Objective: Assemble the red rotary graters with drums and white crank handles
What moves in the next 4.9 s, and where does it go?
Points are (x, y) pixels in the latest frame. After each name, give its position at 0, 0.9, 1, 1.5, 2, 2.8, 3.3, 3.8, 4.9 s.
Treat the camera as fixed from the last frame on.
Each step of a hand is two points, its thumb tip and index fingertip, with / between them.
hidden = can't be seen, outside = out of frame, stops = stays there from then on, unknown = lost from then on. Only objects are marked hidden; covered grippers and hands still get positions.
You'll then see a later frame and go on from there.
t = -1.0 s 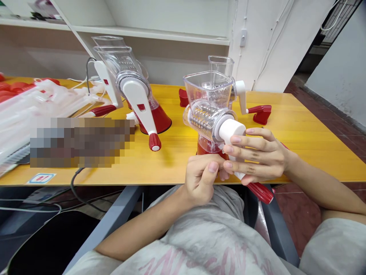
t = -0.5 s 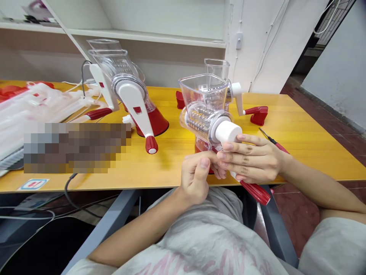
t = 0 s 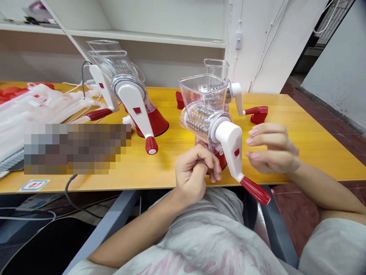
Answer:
red rotary grater with white crank: (206, 128) (208, 127) (206, 126) (203, 128) (212, 131) (216, 131) (216, 131) (216, 131) (217, 135)
red plastic food pusher: (259, 115) (259, 115) (259, 115) (259, 115) (259, 115) (259, 115) (260, 115) (289, 9) (204, 97)
left hand: (212, 157)/(215, 171) (188, 114)/(191, 95) (190, 116)/(194, 98) (203, 142)/(188, 110) (216, 144)/(193, 112) (170, 67)/(172, 74) (203, 84)/(201, 87) (186, 104)/(200, 71) (207, 120)/(210, 73)
right hand: (248, 156)/(250, 163) (224, 156)/(223, 111) (226, 153)/(221, 112) (232, 140)/(219, 112) (246, 80)/(247, 22) (244, 90)/(245, 86) (250, 116)/(251, 113) outside (215, 108)/(213, 108)

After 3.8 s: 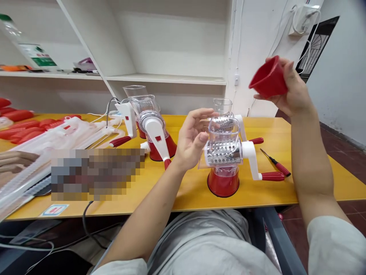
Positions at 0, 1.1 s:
red plastic food pusher: (269, 78) (220, 137)
left hand: (204, 138)/(212, 112) (218, 147)/(219, 114)
right hand: (285, 60)/(269, 61) (225, 141)/(222, 139)

